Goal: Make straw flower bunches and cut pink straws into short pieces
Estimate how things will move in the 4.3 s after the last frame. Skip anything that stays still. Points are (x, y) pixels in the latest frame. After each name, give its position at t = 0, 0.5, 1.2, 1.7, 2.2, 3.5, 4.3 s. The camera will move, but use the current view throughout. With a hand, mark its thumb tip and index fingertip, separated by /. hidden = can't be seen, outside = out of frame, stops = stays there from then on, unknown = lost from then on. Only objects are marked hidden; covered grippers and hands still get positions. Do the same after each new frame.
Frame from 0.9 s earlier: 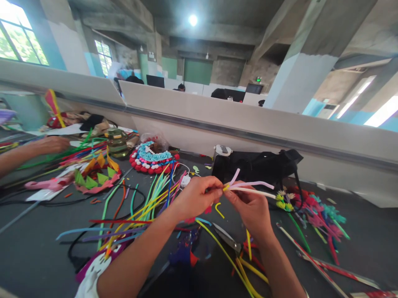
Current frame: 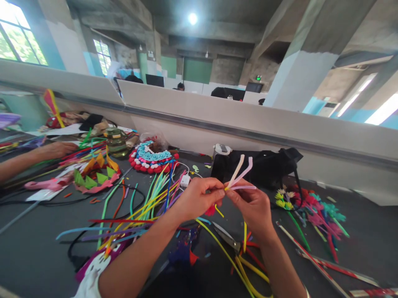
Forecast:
left hand: (225, 193)/(225, 200) (225, 195)/(223, 200) (219, 191)/(222, 191) (222, 193)/(221, 197) (218, 189)/(222, 190) (219, 186)/(222, 187) (221, 191)/(220, 196)

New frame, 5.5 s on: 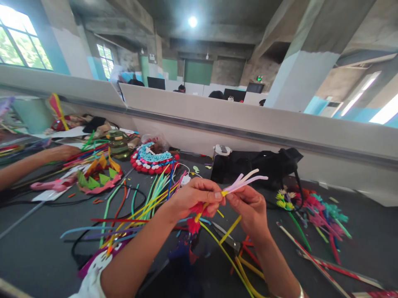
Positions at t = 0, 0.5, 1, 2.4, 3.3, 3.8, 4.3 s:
red flower bunch with pink straw stems and yellow wrapping: (223, 194) (221, 184) (226, 190) (225, 215) (222, 200) (223, 194) (216, 182)
left hand: (223, 197)/(223, 204) (222, 189)/(221, 191) (227, 192)/(226, 199) (223, 217)/(222, 222) (218, 204)/(218, 209) (221, 194)/(220, 199) (216, 185)/(215, 191)
right hand: (227, 196)/(226, 195) (226, 191)/(223, 190) (229, 189)/(227, 191) (227, 203)/(228, 203) (228, 199)/(229, 203) (226, 197)/(225, 198) (223, 200)/(220, 202)

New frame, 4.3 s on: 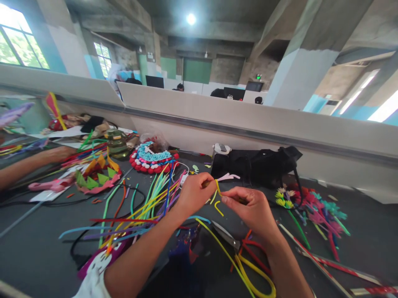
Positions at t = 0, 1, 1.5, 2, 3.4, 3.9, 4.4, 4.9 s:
red flower bunch with pink straw stems and yellow wrapping: (216, 181) (220, 185) (219, 182) (227, 213) (225, 200) (219, 205) (221, 185) (222, 190)
left hand: (215, 184)/(215, 190) (220, 187)/(222, 193) (217, 186)/(218, 192) (225, 214)/(227, 218) (222, 199)/(225, 205) (211, 210)/(213, 216) (219, 185)/(219, 190) (222, 197)/(223, 197)
right hand: (222, 199)/(220, 201) (227, 198)/(226, 198) (230, 197)/(226, 199) (232, 200)/(230, 200) (230, 199)/(226, 197) (226, 206)/(223, 210) (231, 195)/(228, 198) (231, 196)/(230, 201)

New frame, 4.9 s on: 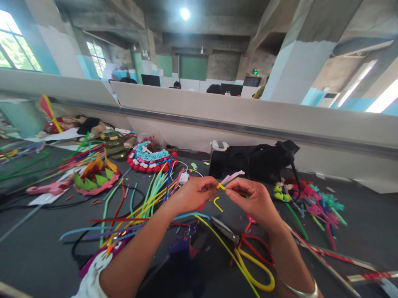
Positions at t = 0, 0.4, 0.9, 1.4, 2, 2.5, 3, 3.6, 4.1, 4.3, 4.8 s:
red flower bunch with pink straw stems and yellow wrapping: (219, 186) (219, 183) (215, 178) (224, 202) (219, 193) (221, 208) (215, 180) (215, 179) (218, 197) (214, 181) (216, 177)
left hand: (218, 193)/(220, 193) (219, 186)/(220, 192) (216, 180)/(215, 186) (225, 203)/(225, 211) (217, 195)/(215, 203) (219, 209)/(217, 215) (213, 182)/(215, 188) (213, 181)/(214, 187) (214, 201)/(215, 207) (211, 182)/(214, 186) (216, 179)/(216, 185)

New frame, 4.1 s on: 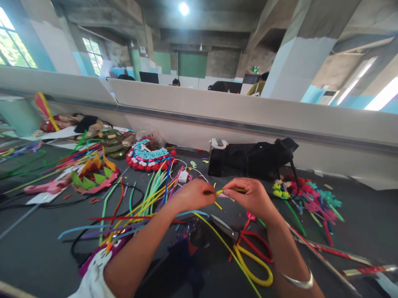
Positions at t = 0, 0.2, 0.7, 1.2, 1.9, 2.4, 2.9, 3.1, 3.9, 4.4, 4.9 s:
red flower bunch with pink straw stems and yellow wrapping: (217, 195) (213, 179) (215, 175) (215, 178) (217, 197) (215, 177) (218, 187) (215, 178) (215, 180) (223, 198) (215, 177)
left hand: (214, 199)/(214, 204) (210, 180)/(213, 184) (215, 176)/(215, 182) (212, 180)/(213, 185) (215, 199)/(216, 203) (213, 176)/(214, 181) (216, 190)/(216, 196) (214, 180)/(214, 186) (213, 182)/(214, 188) (222, 197)/(222, 202) (212, 178)/(213, 184)
right hand: (224, 192)/(222, 195) (221, 191)/(219, 194) (223, 187)/(222, 188) (224, 187)/(222, 190) (223, 189)/(220, 193) (221, 188)/(221, 192) (224, 189)/(221, 193) (222, 190)/(220, 194) (223, 189)/(219, 191) (225, 190)/(224, 191) (221, 188)/(217, 189)

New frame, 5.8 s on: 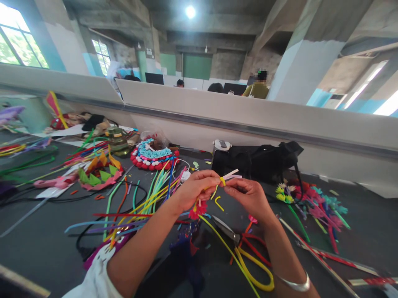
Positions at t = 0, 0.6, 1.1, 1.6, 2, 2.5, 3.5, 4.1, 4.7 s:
red flower bunch with pink straw stems and yellow wrapping: (221, 180) (223, 191) (220, 179) (226, 191) (223, 197) (220, 179) (222, 205) (220, 199) (220, 180)
left hand: (221, 182)/(222, 186) (219, 195)/(218, 201) (220, 179)/(219, 185) (225, 193)/(224, 199) (218, 202)/(217, 208) (219, 179)/(218, 185) (219, 208)/(220, 213) (215, 203)/(214, 210) (223, 180)/(219, 187)
right hand: (224, 189)/(222, 190) (228, 190)/(226, 195) (226, 188)/(223, 192) (227, 192)/(226, 193) (226, 196)/(225, 200) (225, 187)/(222, 189) (226, 199)/(222, 203) (225, 198)/(223, 204) (225, 185)/(219, 186)

